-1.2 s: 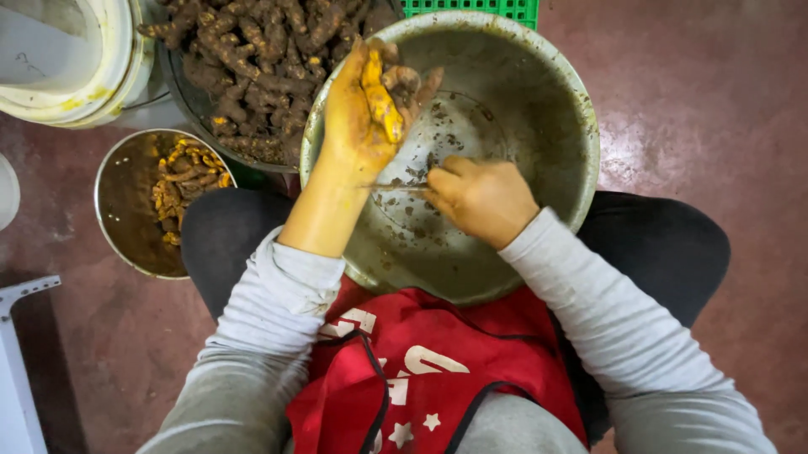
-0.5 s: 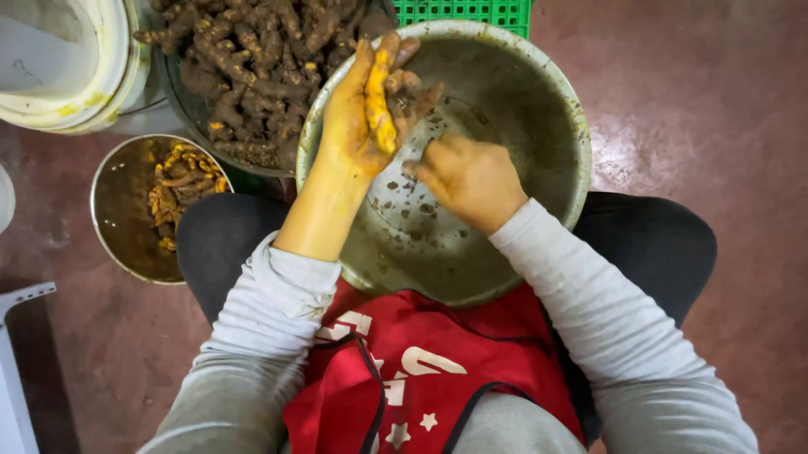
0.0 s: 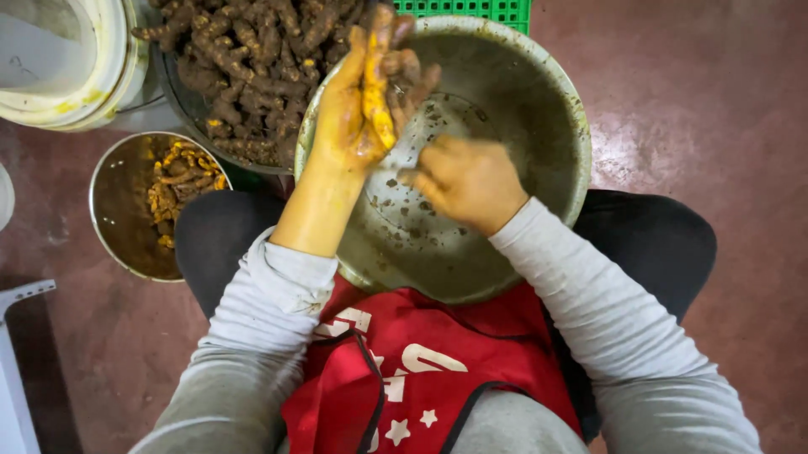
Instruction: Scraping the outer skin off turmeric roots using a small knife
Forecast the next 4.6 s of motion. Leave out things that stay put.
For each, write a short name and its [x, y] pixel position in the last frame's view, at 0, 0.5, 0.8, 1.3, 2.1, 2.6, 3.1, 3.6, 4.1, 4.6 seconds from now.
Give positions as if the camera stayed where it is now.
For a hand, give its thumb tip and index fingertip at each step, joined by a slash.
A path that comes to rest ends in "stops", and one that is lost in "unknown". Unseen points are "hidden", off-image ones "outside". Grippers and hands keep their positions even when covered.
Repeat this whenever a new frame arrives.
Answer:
long turmeric root: [376, 79] [391, 81] [394, 84] [401, 90] [390, 84] [385, 82] [384, 86] [387, 86] [392, 88] [393, 90]
small knife: [410, 174] [432, 128] [438, 136] [454, 106] [430, 116] [426, 124] [414, 152] [420, 131] [423, 127] [410, 155]
left hand: [357, 27]/[409, 21] [369, 32]/[414, 21] [370, 31]/[416, 29] [388, 37]/[424, 36] [372, 35]/[417, 26] [361, 33]/[400, 26] [347, 31]/[401, 27] [352, 32]/[412, 26] [363, 32]/[421, 32] [371, 34]/[422, 40]
right hand: [409, 173]/[439, 168] [428, 141]/[452, 147] [434, 141]/[459, 149] [451, 132]/[473, 137] [430, 140]/[455, 143] [422, 136]/[446, 142] [414, 157]/[434, 156] [417, 146]/[433, 145] [421, 140]/[443, 141] [415, 158]/[439, 160]

